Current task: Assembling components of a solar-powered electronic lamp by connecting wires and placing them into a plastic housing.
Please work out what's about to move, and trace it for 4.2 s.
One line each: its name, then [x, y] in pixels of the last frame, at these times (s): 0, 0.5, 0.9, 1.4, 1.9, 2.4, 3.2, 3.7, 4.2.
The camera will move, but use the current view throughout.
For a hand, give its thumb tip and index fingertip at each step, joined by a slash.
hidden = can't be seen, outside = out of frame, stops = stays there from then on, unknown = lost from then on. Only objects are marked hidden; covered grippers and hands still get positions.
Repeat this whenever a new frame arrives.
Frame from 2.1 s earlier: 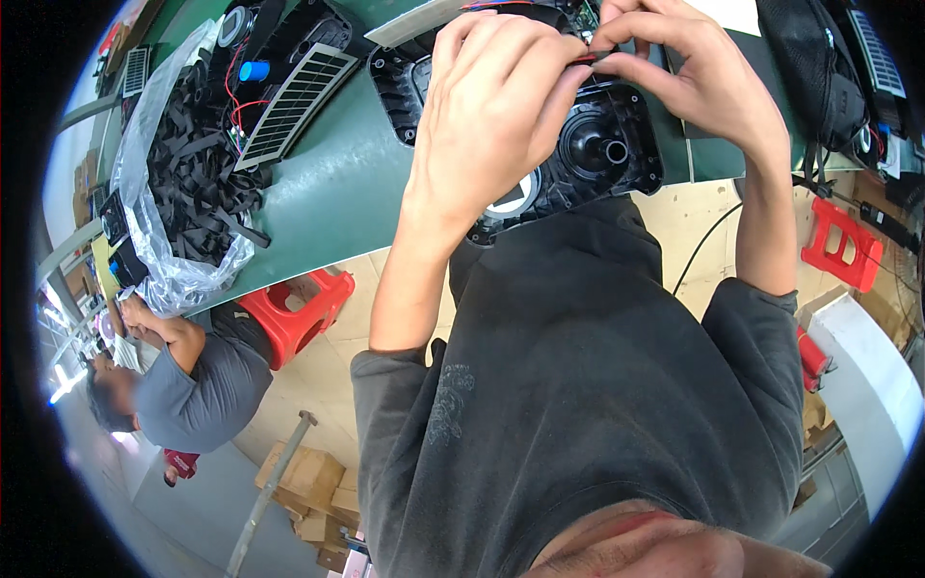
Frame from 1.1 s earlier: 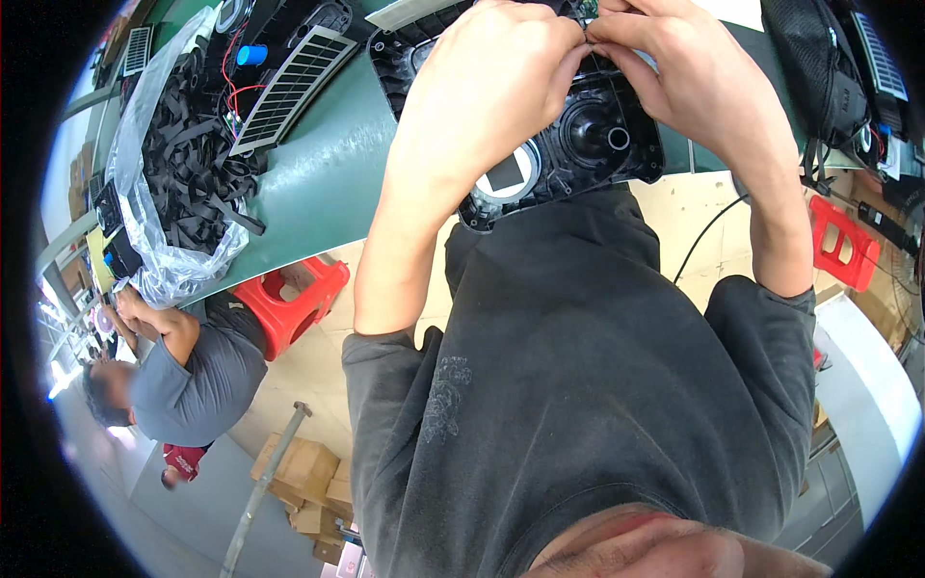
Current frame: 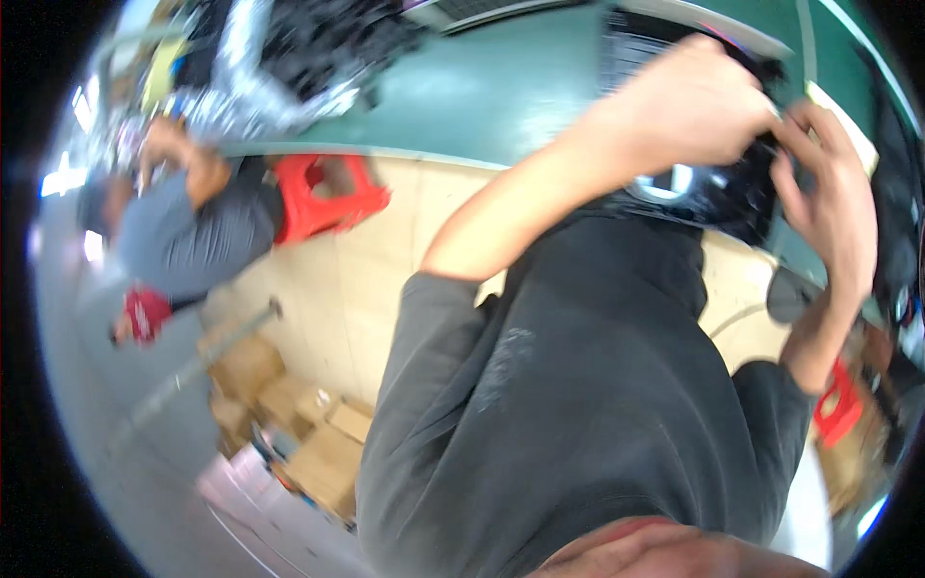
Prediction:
black fabric strap: hidden hidden [326, 38] [778, 86] [775, 62] [759, 60] [768, 63] [790, 63] [804, 69]
left hand: [734, 131]/[732, 118] [407, 30]/[375, 36] [353, 26]/[356, 23] [736, 85]/[748, 71] [737, 73]/[754, 62] [738, 68]/[725, 57] [735, 70]/[742, 56] [746, 106]/[762, 55] [614, 230]/[636, 135]
right hand: [788, 155]/[781, 127] [823, 147]/[816, 134] [702, 142]/[708, 100] [809, 86]/[784, 60] [786, 62]/[769, 43] [777, 70]/[762, 51] [779, 74]/[771, 61] [810, 74]/[810, 62] [821, 80]/[816, 56]

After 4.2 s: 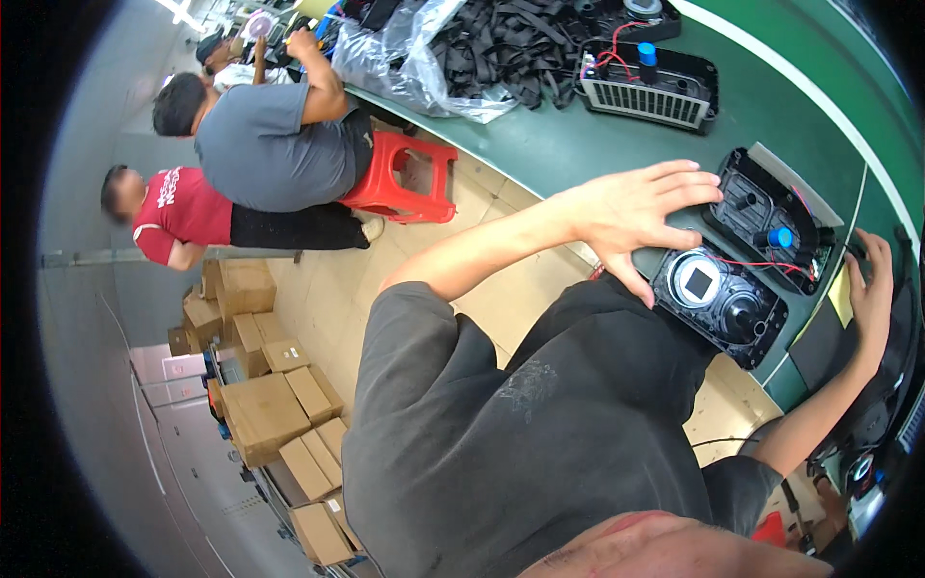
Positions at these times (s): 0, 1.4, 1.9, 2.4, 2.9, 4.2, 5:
black solar lamp housing: [646, 69] [646, 69] [653, 69] [759, 132] [728, 145] [742, 241] [739, 255]
left hand: [648, 310]/[695, 244] [856, 100]/[851, 62] [652, 41]/[647, 6] [719, 57]/[765, 77] [713, 153]/[689, 105] [774, 203]/[802, 166] [758, 269]/[803, 184]
right hand: [857, 259]/[861, 238] [859, 272]/[871, 259] [858, 255]/[868, 243] [854, 253]/[861, 245] [853, 256]/[860, 247] [806, 193]/[809, 184] [803, 211]/[805, 212]

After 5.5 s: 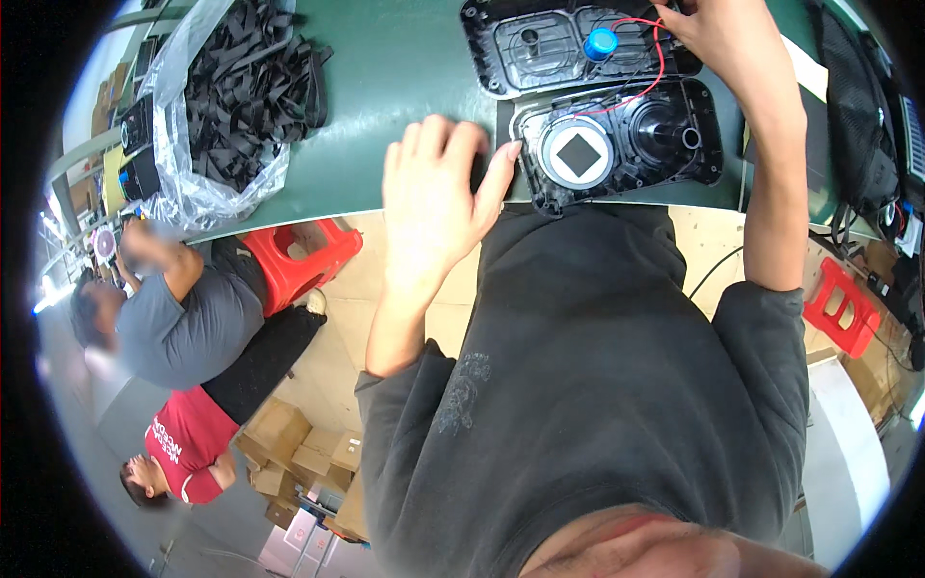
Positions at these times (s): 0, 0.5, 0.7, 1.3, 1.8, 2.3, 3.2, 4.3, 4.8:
black solar lamp housing: [596, 94] [602, 95] [612, 99] [638, 109] [621, 110] [623, 111] [626, 89] stops
black fabric strap: [503, 133] [416, 117] [436, 97] stops
small black tape piece: hidden hidden hidden hidden hidden hidden hidden [794, 94] [683, 57]
left hand: [509, 151]/[477, 148] [426, 127]/[413, 136] [500, 79]/[474, 57] [674, 105]/outside [715, 122]/outside [704, 132]/[640, 12] [600, 201]/[573, 55] [641, 40]/[636, 27] [641, 47]/[630, 30]
right hand: [671, 6]/outside [677, 12]/[671, 1] [685, 9]/outside [721, 62]/[713, 19] [693, 52]/[684, 27] [672, 96]/[668, 16] [806, 65]/[801, 46] [796, 103]/[802, 80] [714, 73]/[716, 54]

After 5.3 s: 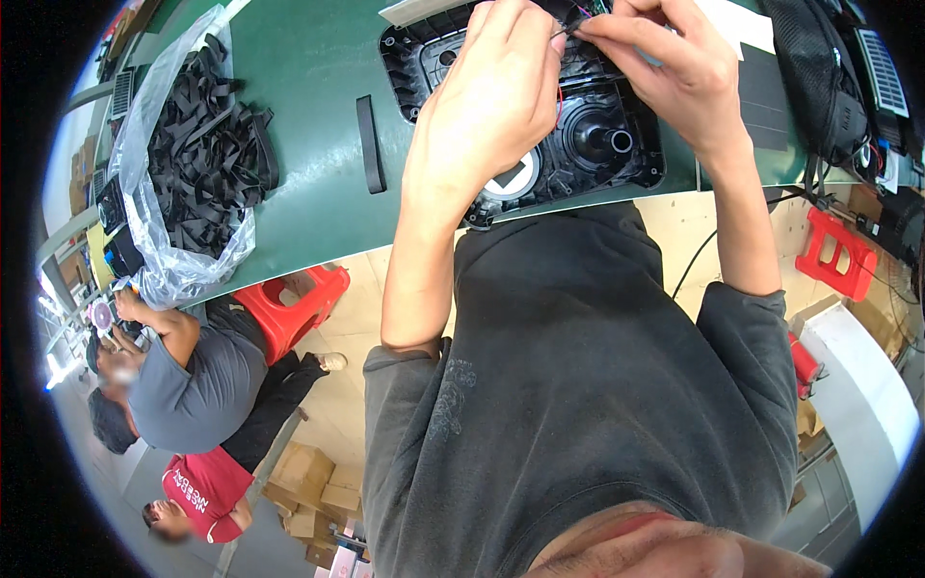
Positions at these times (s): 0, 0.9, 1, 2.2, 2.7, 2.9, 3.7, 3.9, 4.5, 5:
black solar lamp housing: [556, 108] [556, 108] [556, 108] [556, 108] [551, 106] [547, 88] [558, 87] stops
black fabric strap: [370, 144] [370, 144] [370, 144] [506, 54] [629, 18] outside outside outside outside outside
small black tape piece: [572, 26] [603, 52] [598, 49] hidden hidden hidden hidden hidden hidden hidden
left hand: [567, 46]/[560, 34] [588, 57]/[593, 41] [587, 54]/[589, 41] [461, 109]/[446, 124] [577, 51]/[588, 25] [579, 16]/[562, 2] [558, 19]/[547, 7] [564, 18]/outside [594, 38]/outside [602, 43]/outside
right hand: [611, 40]/[616, 21] [646, 76]/[650, 63] [617, 49]/[612, 37] [533, 119]/[510, 81] [650, 13]/outside outside outside [607, 0]/outside outside outside

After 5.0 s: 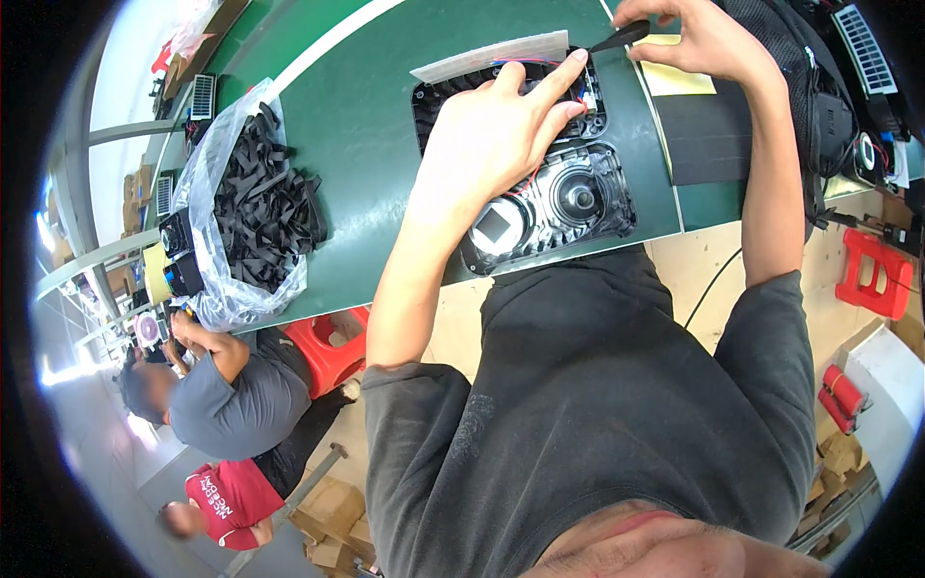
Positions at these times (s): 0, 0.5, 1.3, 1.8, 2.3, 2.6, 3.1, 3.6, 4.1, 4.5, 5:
black solar lamp housing: [538, 159] [538, 159] [538, 159] [513, 168] [394, 1] outside outside outside hidden hidden hidden
black solar lamp housing: hidden hidden hidden hidden hidden outside outside outside [506, 145] [513, 196] [505, 182]
black fabric strap: [622, 36] [622, 45] [624, 41] [566, 25] hidden hidden hidden hidden hidden hidden hidden
left hand: [572, 109]/[583, 55] [570, 111]/[576, 59] [503, 211]/[469, 129] [510, 298]/[464, 241] [472, 82]/[397, 60] outside outside [484, 111]/[446, 91] [507, 247]/[476, 150] [546, 283]/[488, 188] [547, 279]/[481, 161]
right hand: [634, 39]/[626, 21] [616, 53]/[597, 39] [628, 51]/[609, 28] outside outside outside outside outside [612, 201]/[552, 152] [633, 239]/[586, 162] [531, 96]/[534, 72]

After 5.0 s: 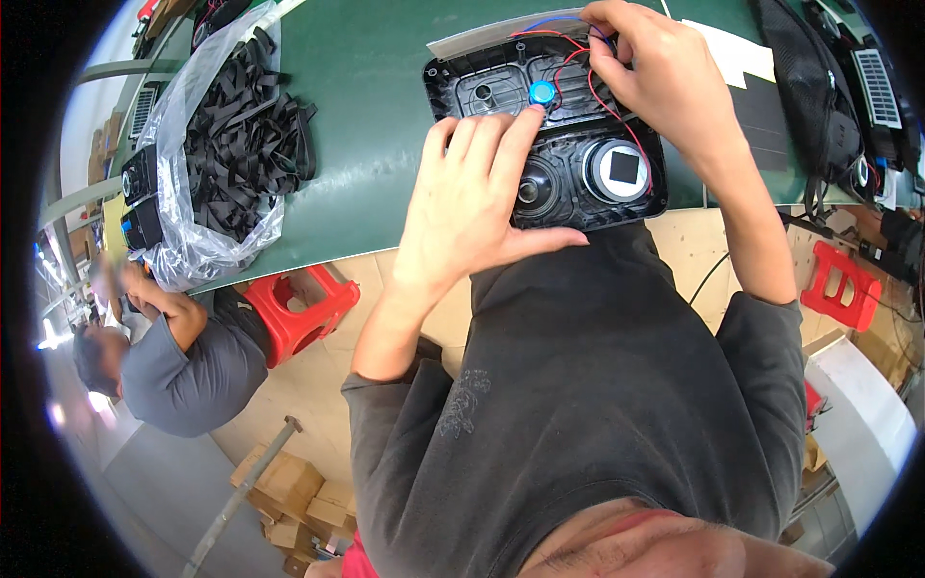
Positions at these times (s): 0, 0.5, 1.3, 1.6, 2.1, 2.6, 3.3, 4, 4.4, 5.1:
black solar lamp housing: [546, 127] [545, 131] [554, 135] [561, 136] [562, 138] [567, 146] stops
left hand: [569, 240]/[524, 101] [565, 218]/[527, 114] [572, 24]/[575, 8] [577, 23]/[584, 1] [577, 34]/[592, 20] [581, 48]/[593, 26] [572, 26]/[565, 16] [581, 34]/[580, 22] [571, 27]/[570, 17] [587, 41]/[572, 19]
right hand: [591, 46]/[596, 24] [580, 38]/[578, 26] [615, 42]/[626, 22] [609, 51]/[618, 34] [623, 34]/[621, 32] [629, 32]/[627, 25] [620, 63]/[631, 49] [606, 54]/[627, 45] [621, 69]/[634, 50] [613, 70]/[614, 42]

